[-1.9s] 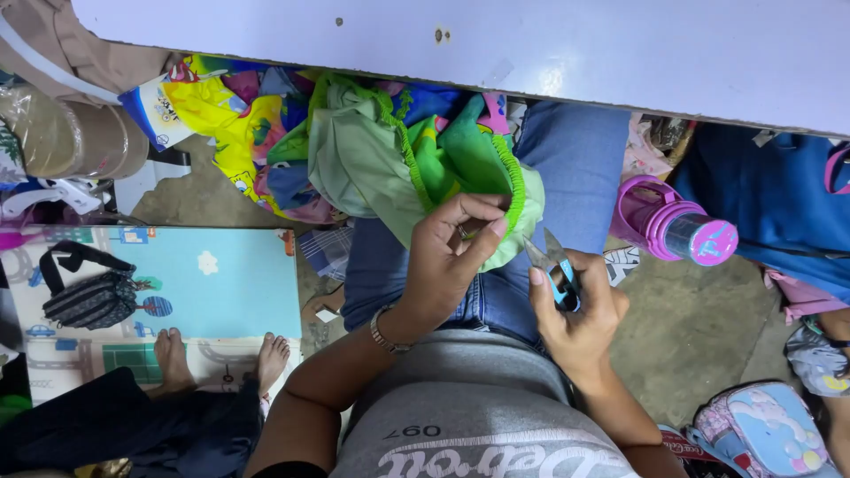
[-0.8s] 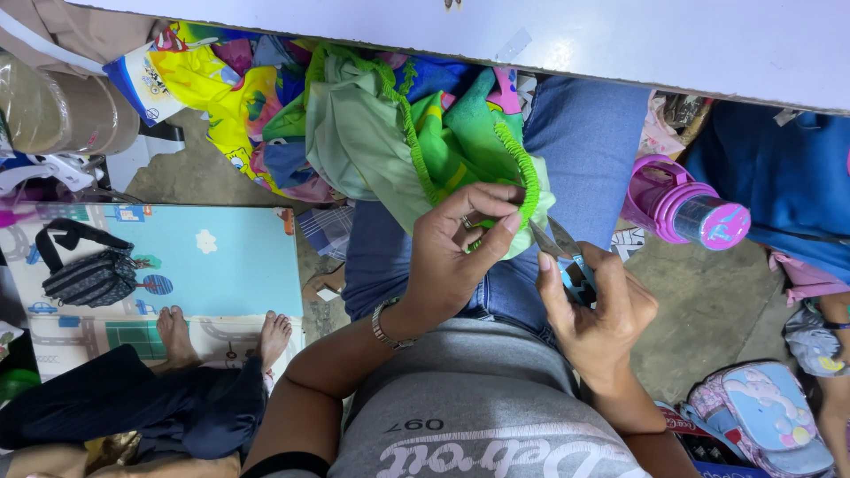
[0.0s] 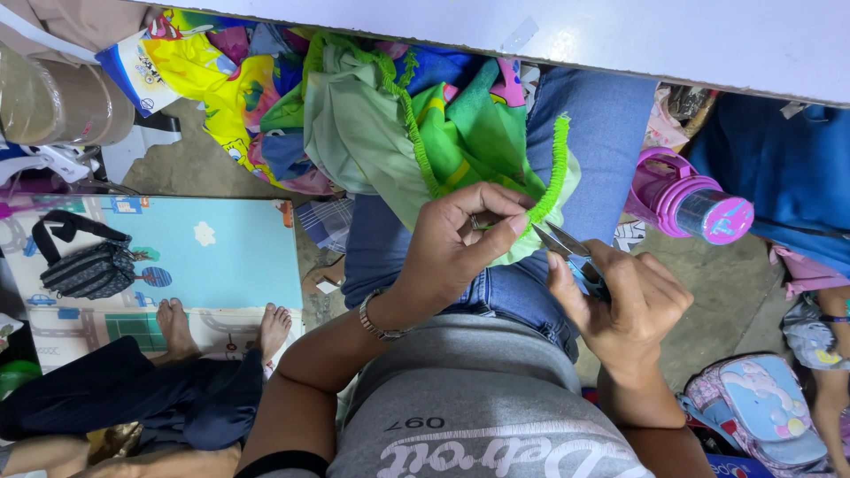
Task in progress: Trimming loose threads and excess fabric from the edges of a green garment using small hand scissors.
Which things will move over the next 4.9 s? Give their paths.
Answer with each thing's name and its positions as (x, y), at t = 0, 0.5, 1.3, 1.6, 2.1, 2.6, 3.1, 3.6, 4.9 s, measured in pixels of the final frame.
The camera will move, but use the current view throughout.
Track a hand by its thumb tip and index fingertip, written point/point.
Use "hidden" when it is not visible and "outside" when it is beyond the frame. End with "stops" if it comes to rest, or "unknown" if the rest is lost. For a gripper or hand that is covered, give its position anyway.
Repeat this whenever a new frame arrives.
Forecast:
small blue-handled thread snips: (576, 259) (576, 255) (615, 219) (601, 209) (593, 237) (605, 204) (613, 248) (609, 231) (642, 300)
left hand: (520, 223)/(524, 218) (525, 220)/(529, 215) (529, 209)/(532, 198) (517, 209)/(522, 183) (526, 213)/(524, 204) (526, 217)/(529, 220) (540, 235)/(542, 233) (541, 250)/(565, 233) (526, 256)/(544, 233)
right hand: (552, 253)/(583, 249) (548, 249)/(577, 241) (595, 228)/(591, 224) (546, 202)/(582, 209) (537, 214)/(584, 229) (547, 211)/(584, 214) (588, 249)/(580, 238) (561, 235)/(553, 233) (615, 284)/(641, 271)

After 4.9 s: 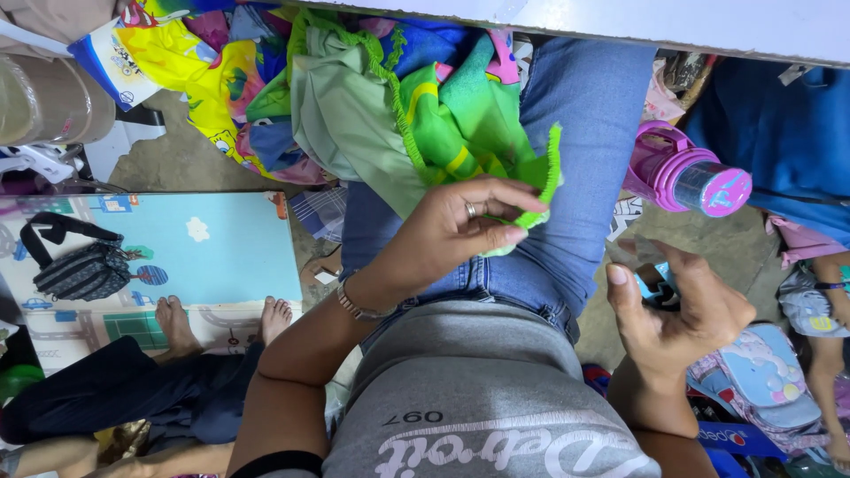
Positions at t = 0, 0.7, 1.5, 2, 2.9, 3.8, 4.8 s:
green printed garment with elastic edge: (418, 125) (440, 137) (444, 139) (447, 140) (452, 136) stops
small blue-handled thread snips: (645, 276) (622, 280) (615, 280) (615, 280) (631, 228) (622, 254) (582, 271)
left hand: (526, 236)/(544, 212) (544, 251)/(586, 222) (537, 256)/(591, 232) (550, 271)/(594, 236) (551, 243)/(548, 230) (549, 217)/(553, 224) (567, 228)/(564, 234)
right hand: (617, 261)/(644, 247) (587, 276)/(627, 253) (581, 277)/(620, 248) (579, 284)/(614, 246) (580, 225)/(588, 233) (578, 218)/(582, 227) (596, 269)/(572, 309)

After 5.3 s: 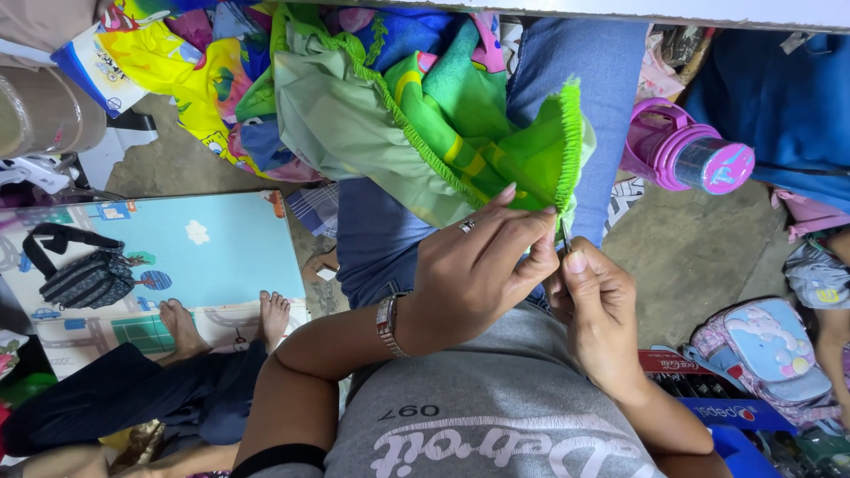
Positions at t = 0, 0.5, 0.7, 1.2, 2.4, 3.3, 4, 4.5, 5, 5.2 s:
small blue-handled thread snips: (567, 247) (572, 247) (572, 247) (628, 224) (619, 254) (582, 251) (601, 267) (633, 219) (626, 230) (615, 235)
left hand: (551, 220)/(547, 227) (557, 230)/(550, 230) (552, 225)/(547, 232) (544, 220)/(544, 228) (561, 221)/(571, 218) (556, 222)/(560, 229) (552, 222)/(558, 238) (551, 223)/(557, 237) (544, 219)/(545, 222) (540, 209)/(541, 221)
right hand: (575, 258)/(564, 298) (569, 255)/(567, 291) (570, 256)/(568, 292) (570, 217)/(570, 225) (643, 257)/(571, 256) (593, 263)/(567, 295) (590, 266)/(603, 286) (632, 241)/(589, 222) (572, 210)/(578, 209) (573, 210)/(577, 220)

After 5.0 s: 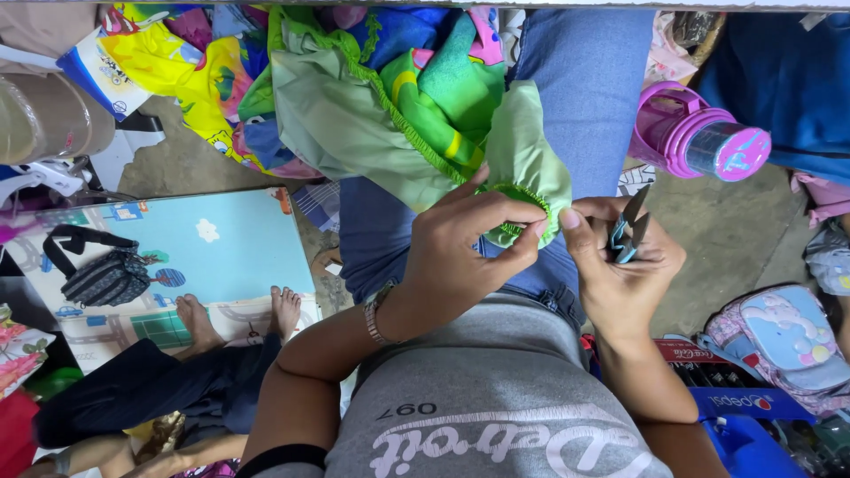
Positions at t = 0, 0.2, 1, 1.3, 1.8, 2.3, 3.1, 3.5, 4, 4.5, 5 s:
small blue-handled thread snips: (627, 228) (615, 234) (570, 251) (568, 249) (572, 244) (584, 255) (625, 212) (623, 216) (613, 220) (615, 223) (568, 241)
left hand: (539, 220)/(540, 224) (535, 210)/(536, 223) (540, 209)/(542, 214) (540, 208)/(539, 214) (541, 211)/(540, 218) (540, 213)/(541, 227) (534, 209)/(531, 227) (537, 207)/(542, 208) (542, 203)/(545, 205) stops
right hand: (570, 209)/(577, 207) (571, 209)/(575, 218) (581, 257)/(552, 287) (579, 255)/(551, 285) (569, 250)/(563, 274) (574, 252)/(576, 266) (562, 203)/(565, 219) (566, 188)/(571, 194) (563, 190)/(573, 195) (637, 224)/(567, 222) (583, 243)/(547, 268)

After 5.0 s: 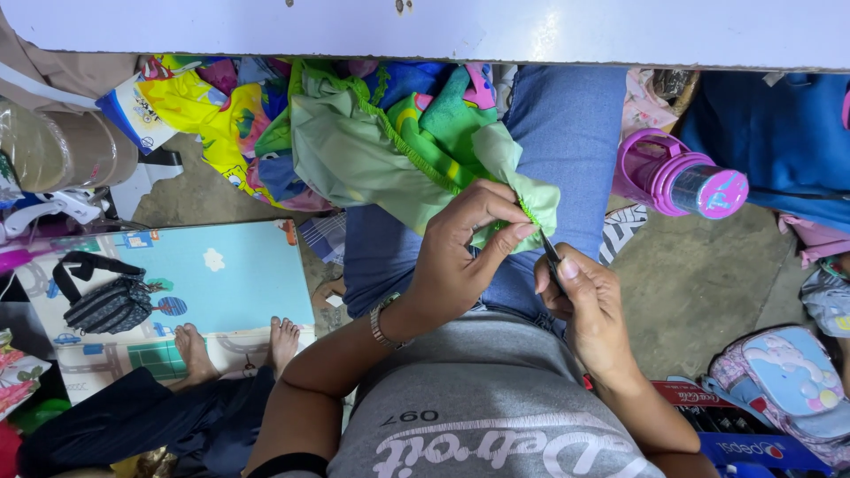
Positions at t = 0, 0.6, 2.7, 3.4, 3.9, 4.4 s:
green printed garment with elastic edge: (417, 157) (420, 155) (438, 148) (427, 150) (434, 146) (434, 151)
small blue-handled thread snips: (552, 260) (564, 258) hidden hidden outside outside
left hand: (529, 222)/(527, 220) (530, 225)/(530, 227) (517, 211)/(530, 174) (510, 213)/(518, 182) (516, 212)/(527, 182) (514, 214)/(521, 189)

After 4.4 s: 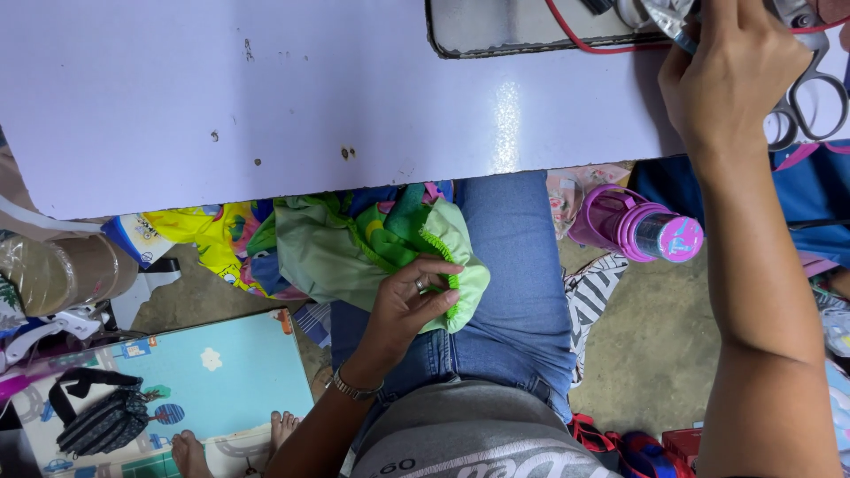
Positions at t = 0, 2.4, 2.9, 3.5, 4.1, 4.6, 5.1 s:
small blue-handled thread snips: (672, 24) hidden hidden (641, 85) (509, 335) (520, 299) (519, 294)
left hand: (458, 296)/(460, 274) (443, 283)/(445, 270) (453, 281)/(456, 270) (444, 278)/(449, 257) (457, 306)/(455, 264) (464, 312)/(451, 318) (456, 309)/(461, 319)

